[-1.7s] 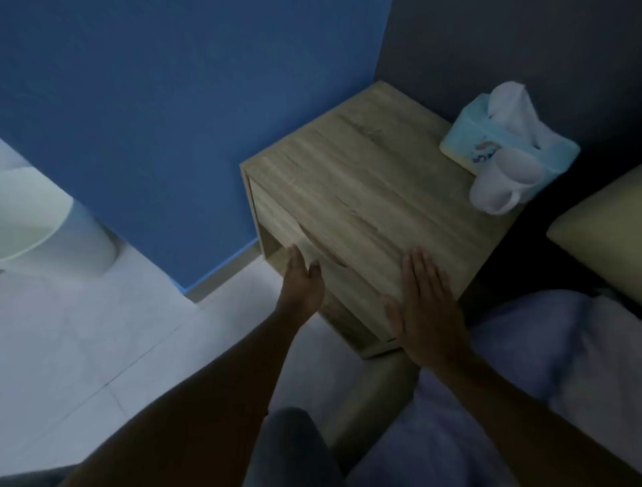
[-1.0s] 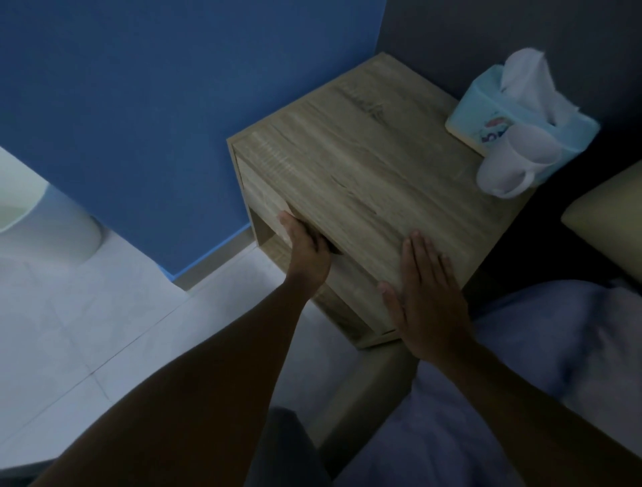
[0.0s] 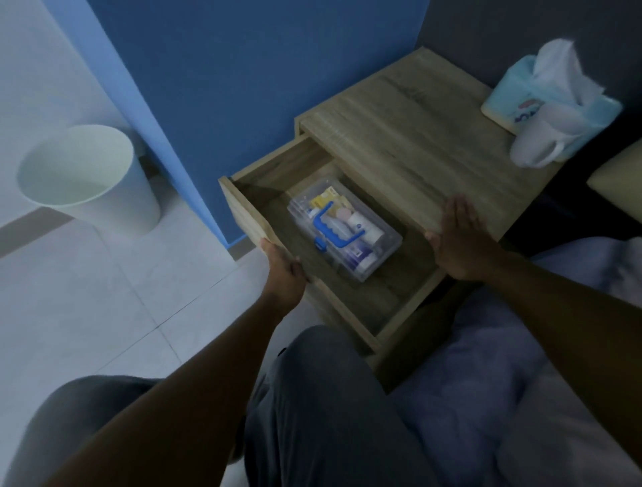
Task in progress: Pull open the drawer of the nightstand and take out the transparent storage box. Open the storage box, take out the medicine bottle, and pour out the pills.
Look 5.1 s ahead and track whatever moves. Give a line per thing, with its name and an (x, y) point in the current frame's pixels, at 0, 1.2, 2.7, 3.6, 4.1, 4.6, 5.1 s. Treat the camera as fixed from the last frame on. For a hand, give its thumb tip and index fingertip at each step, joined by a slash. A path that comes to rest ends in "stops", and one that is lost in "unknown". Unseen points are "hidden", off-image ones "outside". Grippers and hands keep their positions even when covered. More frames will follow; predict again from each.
wooden nightstand drawer: (319, 257) (335, 262) stops
transparent storage box with blue handle: (343, 229) (347, 231) (377, 111) (372, 113) stops
left hand: (305, 258)/(265, 232) (323, 194)/(314, 178) (342, 40)/(339, 40) (325, 65)/(309, 54) (345, 109)/(327, 111) (351, 107)/(343, 120) (343, 110)/(340, 114)
right hand: (428, 231)/(452, 202) (362, 238)/(408, 230) (431, 113)/(453, 97) (419, 106)/(447, 79) (401, 115)/(428, 89) (400, 122)/(427, 91) (399, 123)/(427, 91)

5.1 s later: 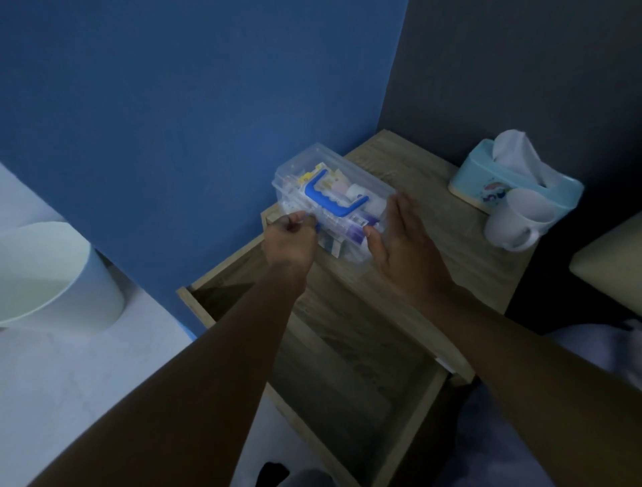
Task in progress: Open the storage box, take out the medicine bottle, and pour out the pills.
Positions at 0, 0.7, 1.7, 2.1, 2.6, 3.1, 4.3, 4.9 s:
small clear pill jar: hidden hidden (338, 190) (338, 190) (336, 189) (370, 183) (437, 245) (431, 256)
round pink jar lid: (338, 186) (338, 186) (338, 186) (338, 186) (335, 186) (366, 180) (450, 242) (459, 218)
left hand: (309, 214)/(307, 215) (315, 246)/(295, 204) (303, 242)/(304, 190) (301, 244)/(303, 191) (305, 243)/(303, 190) (319, 238)/(316, 190) (422, 230)/(442, 242) (421, 244)/(437, 253)
right hand: (368, 230)/(393, 194) (360, 229)/(386, 185) (441, 172)/(458, 145) (343, 176)/(336, 162) (333, 188)/(330, 182) (366, 192)/(364, 174) (438, 252)/(429, 216) (459, 224)/(445, 191)

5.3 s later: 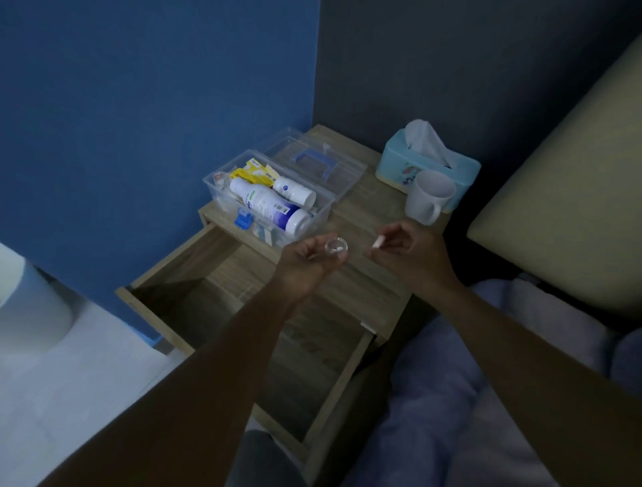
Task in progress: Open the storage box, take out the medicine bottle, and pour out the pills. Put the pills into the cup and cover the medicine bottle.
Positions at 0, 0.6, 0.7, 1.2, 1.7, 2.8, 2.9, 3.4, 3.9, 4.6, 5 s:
small clear pill jar: (336, 247) (354, 256) (355, 255) stops
round pink jar lid: (378, 242) (390, 269) stops
white mug: (429, 197) (429, 197) (429, 197) (429, 197) (430, 197) (405, 203) (399, 207) (395, 219) (395, 218) (374, 213) (374, 213)
left hand: (346, 252)/(340, 237) (361, 254)/(356, 246) (364, 253)/(357, 243) (362, 264)/(349, 236) (342, 269)/(338, 244) (343, 267)/(339, 243) (343, 267)/(339, 243) (344, 266)/(339, 242) (328, 271)/(328, 247) (225, 209)/(211, 185) (239, 198)/(217, 175)
right hand: (370, 253)/(379, 238) (385, 271)/(395, 258) (386, 274)/(396, 259) (383, 279)/(399, 257) (416, 221)/(433, 198) (387, 204)/(423, 181) (383, 210)/(414, 185) (378, 222)/(413, 196) (384, 216)/(417, 190) (319, 180)/(337, 159) (339, 178)/(359, 173)

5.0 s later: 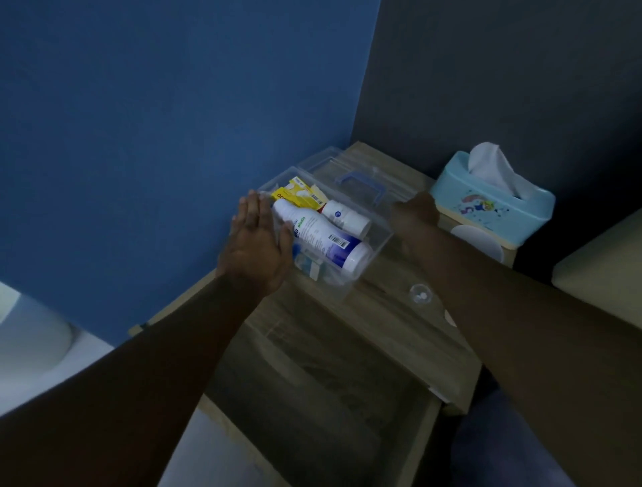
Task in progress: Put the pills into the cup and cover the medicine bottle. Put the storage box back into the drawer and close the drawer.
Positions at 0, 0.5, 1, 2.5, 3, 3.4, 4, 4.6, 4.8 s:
transparent storage box with blue handle: (323, 227) (324, 226) (318, 220) (317, 222) (318, 222) (318, 225) (322, 222) (313, 257) (307, 294)
left hand: (286, 225)/(260, 196) (288, 227)/(261, 196) (281, 249)/(254, 219) (297, 255)/(285, 226) (322, 280)/(287, 241) (257, 226)/(256, 197) (285, 186)/(262, 179) (265, 213)/(247, 208) (260, 235)/(237, 242)
right hand: (398, 205)/(418, 200) (427, 173)/(442, 146) (343, 267)/(362, 227) (352, 261)/(347, 238) (354, 261)/(348, 238) (360, 249)/(375, 214) (357, 232)/(384, 217) (367, 272)/(385, 247) (368, 309)/(392, 282)

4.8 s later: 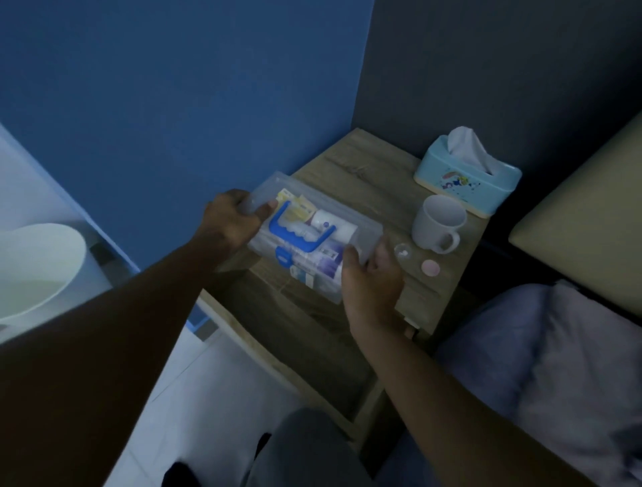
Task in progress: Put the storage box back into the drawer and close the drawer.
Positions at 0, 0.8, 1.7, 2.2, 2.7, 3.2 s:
wooden nightstand drawer: (296, 316) (296, 316) (296, 316) (296, 316) (293, 322) (310, 307)
transparent storage box with blue handle: (309, 238) (307, 304) stops
left hand: (275, 196)/(258, 205) (278, 280)/(272, 276) (276, 290)/(264, 270) (276, 348)/(244, 299) (275, 342)/(239, 319) (306, 305)/(276, 288)
right hand: (351, 245)/(369, 228) (330, 326)/(360, 308) (342, 328)/(364, 297) (395, 316)/(399, 285) stops

